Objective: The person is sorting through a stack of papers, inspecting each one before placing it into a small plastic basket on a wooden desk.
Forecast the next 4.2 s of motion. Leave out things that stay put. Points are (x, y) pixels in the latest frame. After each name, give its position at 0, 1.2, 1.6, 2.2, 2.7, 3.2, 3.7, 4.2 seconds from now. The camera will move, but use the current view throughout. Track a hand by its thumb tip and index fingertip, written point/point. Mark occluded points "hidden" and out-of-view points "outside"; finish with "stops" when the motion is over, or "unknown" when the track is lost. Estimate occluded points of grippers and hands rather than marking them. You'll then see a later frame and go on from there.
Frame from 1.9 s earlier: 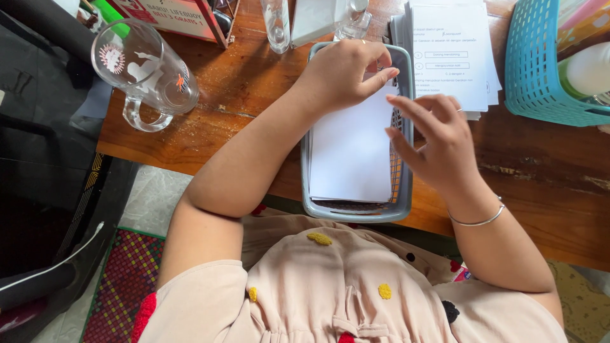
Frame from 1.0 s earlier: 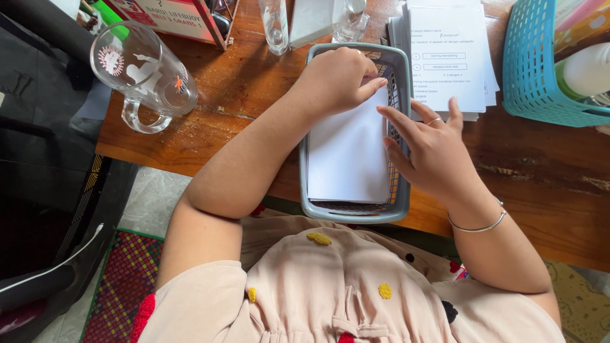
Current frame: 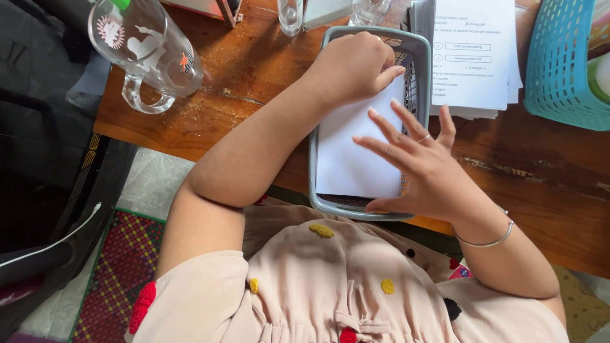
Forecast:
left hand: (400, 68)/(372, 80) (400, 66)/(371, 82) (400, 71)/(371, 84) (402, 71)/(373, 82) (399, 16)/(395, 11) (376, 16)/outside (374, 10)/outside (374, 12)/outside
right hand: (366, 208)/(359, 141) (371, 197)/(354, 148) (368, 198)/(356, 148) (367, 198)/(354, 146) (390, 152)/(391, 128) (402, 133)/(399, 114) stops

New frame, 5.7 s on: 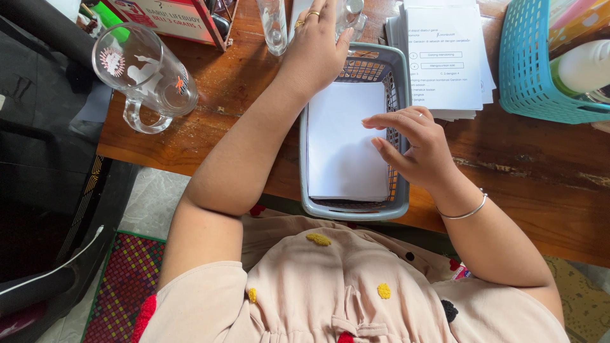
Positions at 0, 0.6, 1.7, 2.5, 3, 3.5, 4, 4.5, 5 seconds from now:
right hand: (374, 137)/(368, 127) (373, 137)/(367, 128) (373, 138)/(367, 130) (370, 139)/(366, 131) (371, 140)/(365, 131) (374, 137)/(368, 127) (415, 105)/(424, 67) (410, 105)/(417, 69) (457, 75)/(454, 80)

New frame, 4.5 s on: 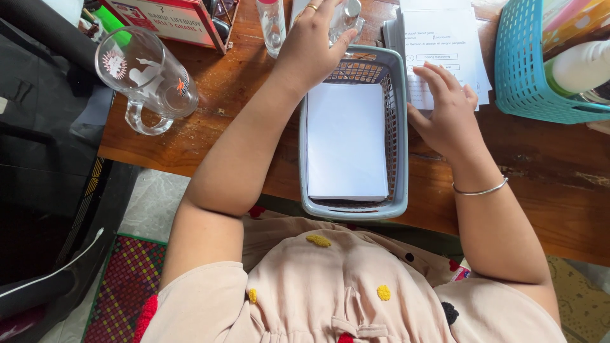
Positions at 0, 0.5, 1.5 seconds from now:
printed white paper sheet: (441, 59) (441, 57) (382, 75)
left hand: (353, 32)/outside (355, 28)/outside (363, 27)/(346, 25)
right hand: (408, 106)/(414, 71) (454, 76)/(451, 81) (431, 104)/(449, 78)

